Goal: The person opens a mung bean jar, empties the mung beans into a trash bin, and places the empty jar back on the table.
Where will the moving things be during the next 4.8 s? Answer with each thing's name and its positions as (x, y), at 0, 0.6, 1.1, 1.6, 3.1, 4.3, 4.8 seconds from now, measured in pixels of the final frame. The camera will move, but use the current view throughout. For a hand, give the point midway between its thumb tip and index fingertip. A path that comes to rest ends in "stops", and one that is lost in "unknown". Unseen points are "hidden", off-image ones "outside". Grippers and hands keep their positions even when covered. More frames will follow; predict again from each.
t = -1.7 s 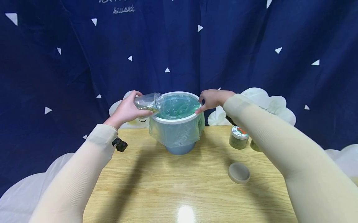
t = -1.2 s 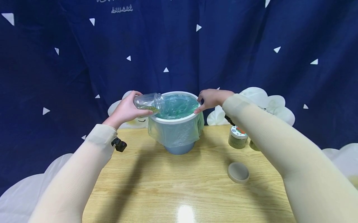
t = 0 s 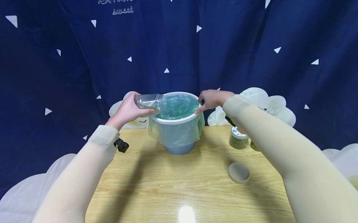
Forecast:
left hand: (148, 104) (148, 104) (148, 103) (149, 102) (149, 100) (151, 98) (153, 97)

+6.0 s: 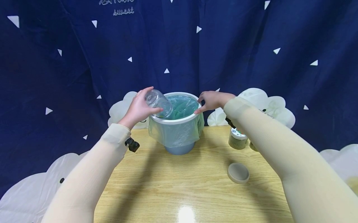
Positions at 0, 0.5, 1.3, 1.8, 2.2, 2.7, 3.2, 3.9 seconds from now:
left hand: (159, 99) (161, 101) (161, 101) (161, 98) (159, 97) (157, 96) (158, 95) (167, 97)

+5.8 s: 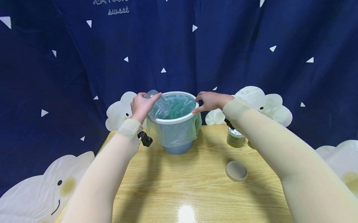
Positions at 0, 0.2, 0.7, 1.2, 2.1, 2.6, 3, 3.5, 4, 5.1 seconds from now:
clear open plastic jar: (157, 104) (157, 104) (155, 103) (152, 102) (147, 103) (144, 104) (141, 103) (137, 106) (135, 110) (144, 126)
left hand: (154, 94) (154, 95) (148, 94) (144, 96) (139, 100) (141, 102) (138, 102) (133, 105) (130, 111) (147, 127)

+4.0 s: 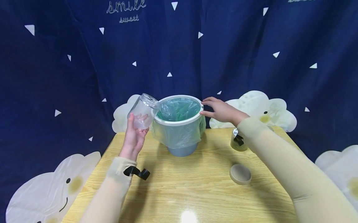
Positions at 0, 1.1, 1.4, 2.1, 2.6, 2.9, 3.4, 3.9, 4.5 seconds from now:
clear open plastic jar: (143, 111) (152, 126) (153, 133) (153, 145) (154, 155) (154, 159) (156, 164) stops
left hand: (138, 113) (153, 128) (157, 134) (157, 149) (157, 158) (157, 161) (158, 166) stops
right hand: (202, 108) (222, 128) (225, 136) (232, 147) (233, 152) (234, 157) (235, 161) (235, 163) (235, 165)

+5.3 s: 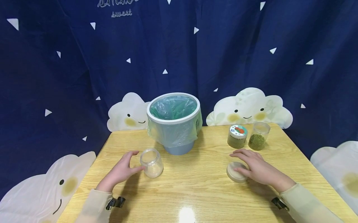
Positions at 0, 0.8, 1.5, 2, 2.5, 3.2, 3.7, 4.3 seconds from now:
mung bean jar with cartoon lid: (237, 136) (237, 136) (237, 136) (237, 136) (237, 137) (236, 136) (236, 135) (230, 131)
left hand: (144, 159) (164, 151) (188, 150) (198, 154) stops
right hand: (233, 162) (237, 146) (235, 132) (232, 130) (232, 131) (235, 130) (235, 129) (230, 125)

